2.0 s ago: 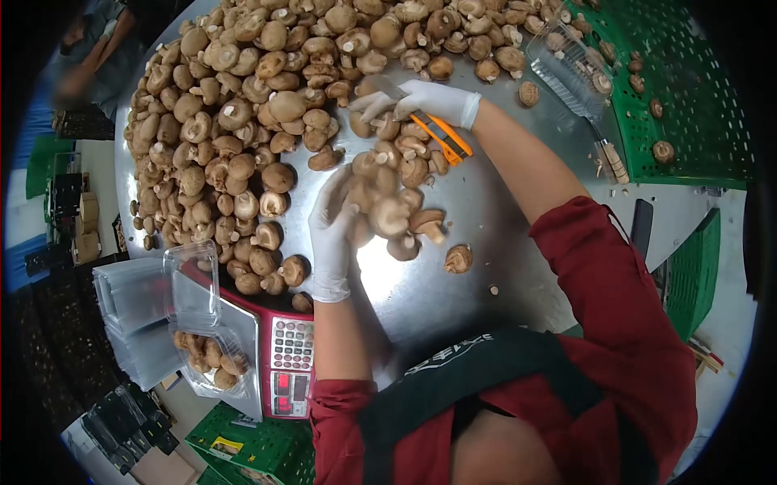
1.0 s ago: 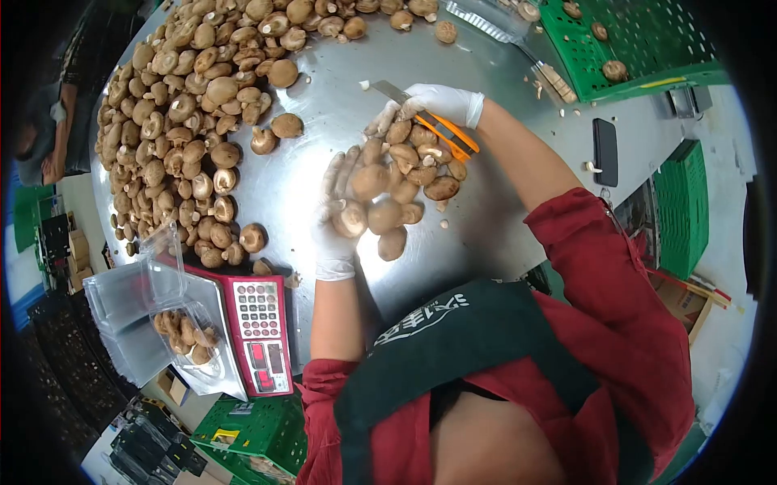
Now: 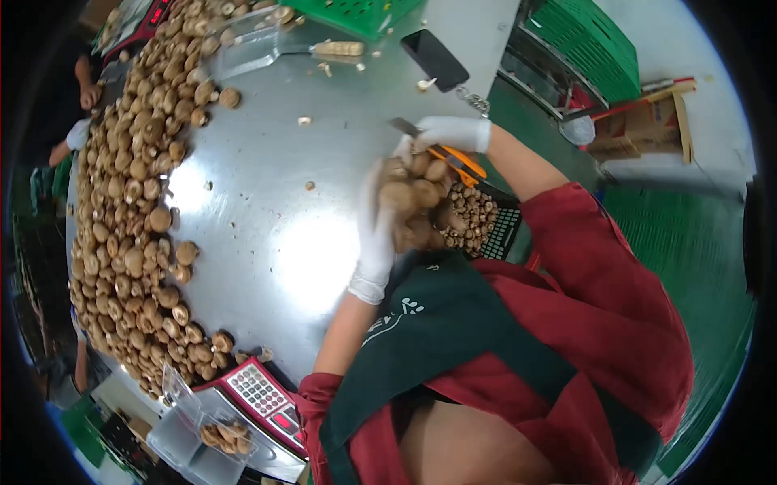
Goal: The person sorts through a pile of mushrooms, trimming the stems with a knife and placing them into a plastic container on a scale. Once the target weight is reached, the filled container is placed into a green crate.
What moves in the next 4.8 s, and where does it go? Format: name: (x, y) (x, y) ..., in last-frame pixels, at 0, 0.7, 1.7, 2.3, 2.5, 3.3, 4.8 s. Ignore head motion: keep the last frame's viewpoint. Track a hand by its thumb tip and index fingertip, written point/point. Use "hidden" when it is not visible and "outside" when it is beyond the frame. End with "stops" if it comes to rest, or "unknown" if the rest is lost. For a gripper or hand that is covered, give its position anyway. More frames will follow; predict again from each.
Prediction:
orange utility knife: (447, 155) (495, 209) (284, 154) stops
heap of mushrooms: hidden hidden (206, 333) (206, 333) (207, 344) (237, 269) (248, 301)
left hand: (391, 199)/(379, 165) (372, 315)/(378, 289) (216, 423)/(199, 422) (244, 419)/(229, 417) (260, 390)/(244, 383) (263, 334)/(231, 329) (253, 343)/(222, 352)
right hand: (416, 152)/(410, 166) (474, 190)/(467, 198) (230, 212)/(202, 202) (175, 397)/(172, 398) (181, 394)/(175, 388) (178, 331)/(173, 324) (224, 343)/(221, 338)

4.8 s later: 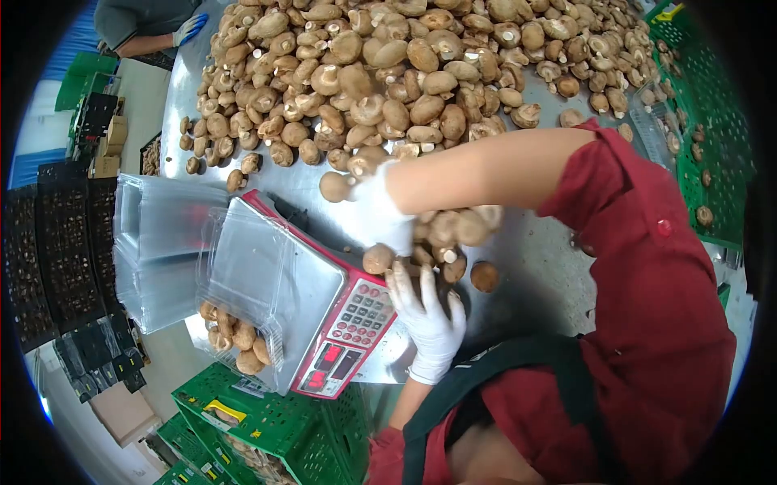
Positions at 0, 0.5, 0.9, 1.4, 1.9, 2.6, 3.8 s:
heap of mushrooms: (439, 230) (479, 175) (537, 179) (537, 179) (537, 179) (537, 179) hidden
left hand: (450, 292)/(422, 266) (514, 258)/(500, 214) (488, 318)/(475, 283) (507, 298)/(511, 263) (526, 312)/(536, 281) (559, 299)/(559, 264) (549, 326)/(566, 308)
right hand: (405, 246)/(392, 230) (512, 220)/(482, 200) (627, 266)/(648, 236) (619, 248)/(625, 227) (623, 261)/(610, 243) (637, 276)/(633, 266) (575, 216)/(581, 178)

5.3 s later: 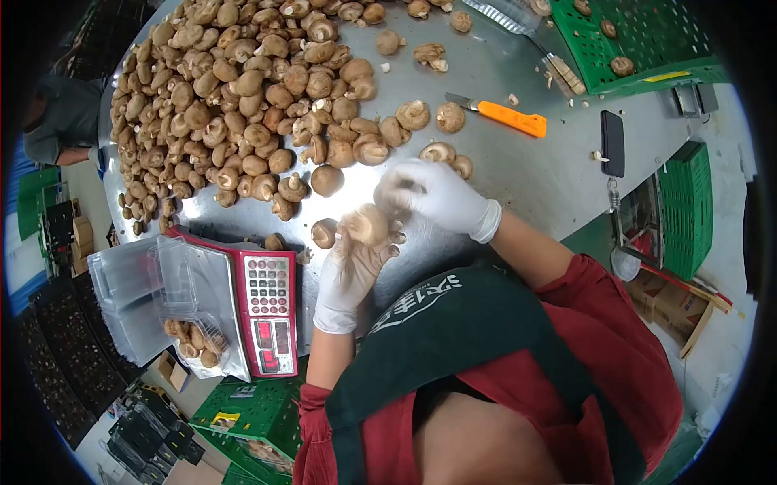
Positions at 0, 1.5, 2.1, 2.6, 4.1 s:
orange utility knife: (501, 115) (476, 179) (438, 207) (397, 188) (389, 198)
brown mushroom: (365, 226) (357, 227) (386, 257) (348, 266) (324, 264)
left hand: (334, 227)/(373, 208) (343, 234)/(352, 202) (394, 278)/(391, 234) (344, 264)/(353, 254) (291, 236)/(319, 217)
right hand: (390, 199)/(389, 195) (469, 182)/(462, 157) (441, 212)/(435, 192) (388, 194)/(388, 179) (379, 213)/(375, 199)

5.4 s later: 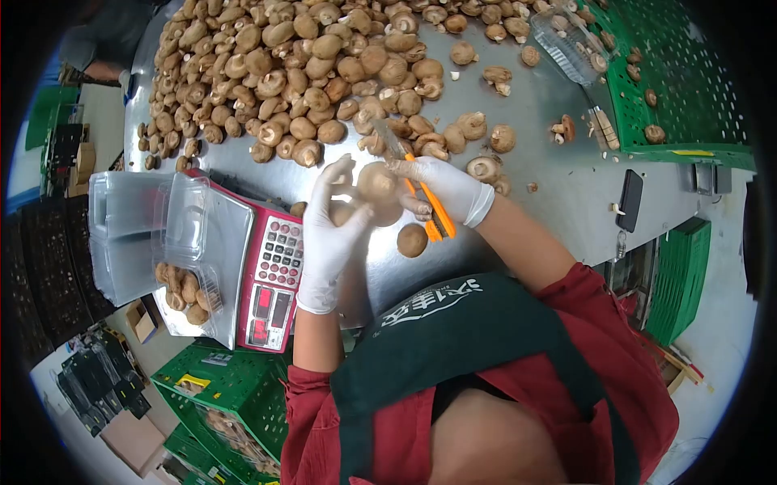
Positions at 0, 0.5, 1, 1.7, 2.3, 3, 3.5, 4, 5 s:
orange utility knife: (424, 188) (413, 208) (508, 155) (491, 169) (450, 184) (425, 194) (427, 204) (474, 148) (450, 182)
brown mushroom: (378, 183) (367, 208) (267, 255) (192, 312) stops
brown mushroom: (335, 178) (335, 178) (335, 178) (335, 178) (329, 194) (344, 228) (357, 255) hidden hidden
left hand: (372, 206)/(347, 161) (375, 217)/(370, 190) (285, 265)/(260, 240) (312, 211)/(312, 177) (320, 203)/(322, 177) (362, 223)/(363, 188) (339, 226)/(366, 199) (412, 233)/(399, 204) (405, 197)/(386, 161)
right hand: (389, 162)/(389, 184) (408, 218)/(401, 195) (494, 159)/(493, 142) (482, 174)/(483, 160) (438, 194)/(436, 182) (419, 209)/(422, 193) (409, 220)/(405, 193) (462, 157)/(464, 132) (427, 197)/(427, 170)

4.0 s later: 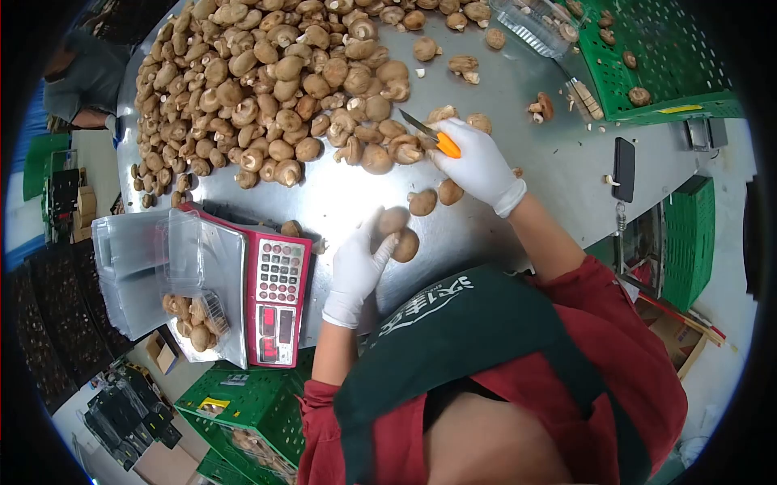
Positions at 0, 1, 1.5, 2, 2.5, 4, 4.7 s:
orange utility knife: (444, 143) (422, 182) (431, 211) (450, 190) (380, 259) (446, 163) (285, 257)
clear clamshell container with mushrooms: (194, 301) (194, 301) (194, 301) (194, 301) (194, 301) (194, 301) (220, 280)
brown mushroom: hidden (378, 187) (381, 206) (378, 216) (351, 265) (198, 308) hidden
left hand: (397, 237)/(381, 210) (380, 203)/(358, 170) (400, 223)/(369, 187) (388, 236)/(370, 202) (299, 271)/(347, 249) (146, 328)/(143, 318) (182, 308)/(187, 302)
right hand: (433, 154)/(431, 129) (401, 201)/(398, 173) (424, 213)/(404, 182) (447, 191)/(426, 162) (382, 259)/(338, 236) (439, 173)/(416, 148) (263, 278)/(268, 271)

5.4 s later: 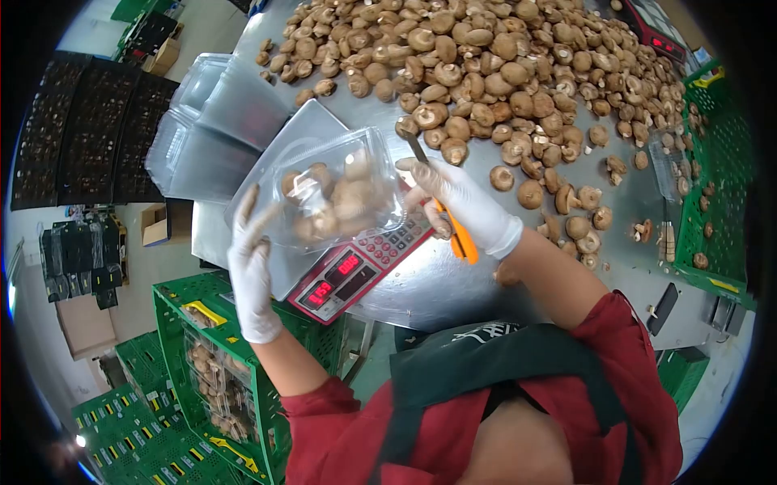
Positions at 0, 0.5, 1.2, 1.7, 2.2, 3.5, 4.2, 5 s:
orange utility knife: (447, 212) (421, 195) (401, 324) (514, 273) (556, 286) (497, 163) (541, 221) (530, 232)
clear clamshell container with mushrooms: (336, 194) (327, 182) (228, 338) (247, 415) hidden hidden hidden hidden
empty clear clamshell container: hidden hidden hidden hidden hidden (192, 120) (305, 185) (305, 185)
brown mushroom: hidden hidden hidden hidden hidden hidden (507, 200) (506, 222)
left hand: (271, 239)/(276, 204) (285, 231)/(268, 200) (204, 401)/(183, 370) (224, 419)/(228, 412) (169, 313)/(156, 303) (165, 138)/(161, 139) (450, 231)/(447, 176) (514, 231)/(505, 206)
right hand: (410, 177)/(401, 174) (386, 193)/(383, 163) (361, 338)/(333, 282) (485, 267)/(471, 237) (537, 272)/(527, 249) (456, 156)/(455, 142) (518, 192)/(502, 204) (525, 237)/(522, 196)

